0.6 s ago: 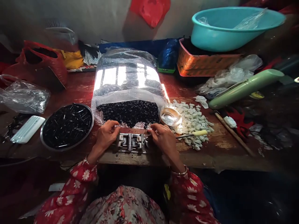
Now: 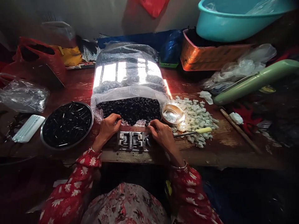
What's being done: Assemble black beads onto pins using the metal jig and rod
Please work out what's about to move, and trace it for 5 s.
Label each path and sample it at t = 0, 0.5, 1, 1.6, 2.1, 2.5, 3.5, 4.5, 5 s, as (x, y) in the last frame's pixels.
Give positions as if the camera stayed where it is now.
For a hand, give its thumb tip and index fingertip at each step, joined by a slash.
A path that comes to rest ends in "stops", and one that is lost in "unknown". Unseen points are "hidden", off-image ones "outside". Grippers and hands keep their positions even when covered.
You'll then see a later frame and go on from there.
left hand: (120, 120)/(121, 119) (123, 138)/(127, 136) (124, 137)/(126, 136) stops
right hand: (150, 126)/(149, 127) (137, 137)/(138, 138) (136, 136)/(137, 137) (137, 136)/(136, 136) (172, 116)/(168, 114) (172, 115)/(170, 116) (167, 119)/(164, 120) (150, 129)/(149, 132) (132, 136)/(132, 138)

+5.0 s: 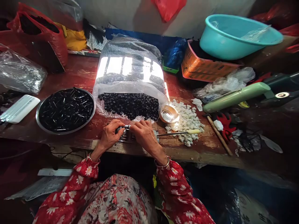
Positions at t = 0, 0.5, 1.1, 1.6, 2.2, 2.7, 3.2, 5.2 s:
metal lever rod with pale yellow handle: (177, 133) (177, 133) (177, 133) (177, 133) (177, 133) (176, 137) (166, 165) hidden
left hand: (123, 128)/(125, 126) (124, 129)/(125, 126) (124, 129)/(126, 126) (123, 129)/(125, 126) (124, 131)/(126, 127) (124, 131)/(125, 125) (125, 137)/(124, 125) (116, 122)/(122, 110)
right hand: (132, 129)/(131, 131) (134, 129)/(132, 130) (131, 129)/(131, 131) (131, 133)/(129, 135) (133, 134)/(132, 134) (176, 138)/(176, 135) (167, 171)/(163, 178) unknown

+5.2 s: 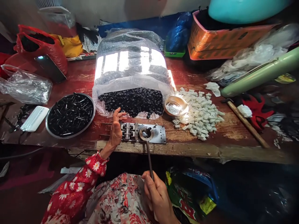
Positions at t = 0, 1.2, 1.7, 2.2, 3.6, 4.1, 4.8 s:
metal lever rod with pale yellow handle: hidden hidden hidden (180, 144) (187, 126) stops
left hand: (113, 122)/(120, 109) (127, 134)/(128, 134) (123, 128)/(122, 128) (69, 106)/(74, 104) (121, 114)/(122, 114) (123, 130)/(126, 128) (124, 134)/(125, 132)

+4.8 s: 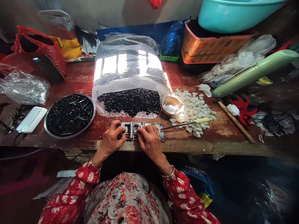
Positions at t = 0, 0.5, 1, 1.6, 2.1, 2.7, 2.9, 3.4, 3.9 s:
left hand: (124, 133)/(125, 131) (125, 132)/(125, 131) (130, 112)/(131, 111) (131, 112)/(131, 111) (125, 124)/(128, 123) (125, 126)/(127, 125) (125, 126)/(126, 126) (125, 125)/(125, 126) (124, 125)/(125, 124)
right hand: (139, 133)/(137, 132) (139, 133)/(138, 133) (136, 114)/(133, 112) (141, 118)/(138, 118) (141, 129)/(137, 129) (139, 126)/(137, 126) (139, 126)/(137, 126) (138, 126)/(137, 125) (173, 106)/(174, 106)

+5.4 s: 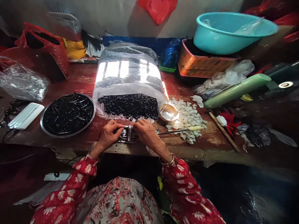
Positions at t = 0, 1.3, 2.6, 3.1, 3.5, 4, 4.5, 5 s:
metal lever rod with pale yellow handle: (178, 131) (177, 132) (164, 167) (156, 169) (162, 167) (170, 163) (163, 168) (160, 169)
left hand: (122, 128)/(124, 127) (123, 132)/(124, 128) (127, 139)/(124, 125) (128, 138)/(125, 125) (122, 132)/(124, 127) (122, 129)/(124, 129) (122, 129)/(124, 129) (124, 136)/(124, 125)
right hand: (136, 127)/(134, 130) (178, 131)/(178, 129) (166, 171)/(161, 175) (155, 174)/(151, 180) (163, 171)/(159, 177) (172, 166)/(167, 171) (162, 171)/(159, 180) (160, 172)/(157, 180)

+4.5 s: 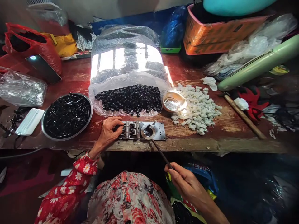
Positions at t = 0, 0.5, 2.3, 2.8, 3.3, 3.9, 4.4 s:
metal lever rod with pale yellow handle: (168, 164) (166, 165) (156, 166) (183, 146) (183, 142) (183, 138) (183, 122)
left hand: (122, 126)/(124, 125) (124, 134)/(124, 121) (123, 134)/(125, 127) (125, 134)/(127, 134) (125, 132)/(125, 132) (78, 117)/(81, 116) (101, 116)/(100, 116)
right hand: (167, 167)/(165, 175) (166, 168)/(163, 175) (152, 172)/(152, 176) (179, 148)/(183, 147) unknown

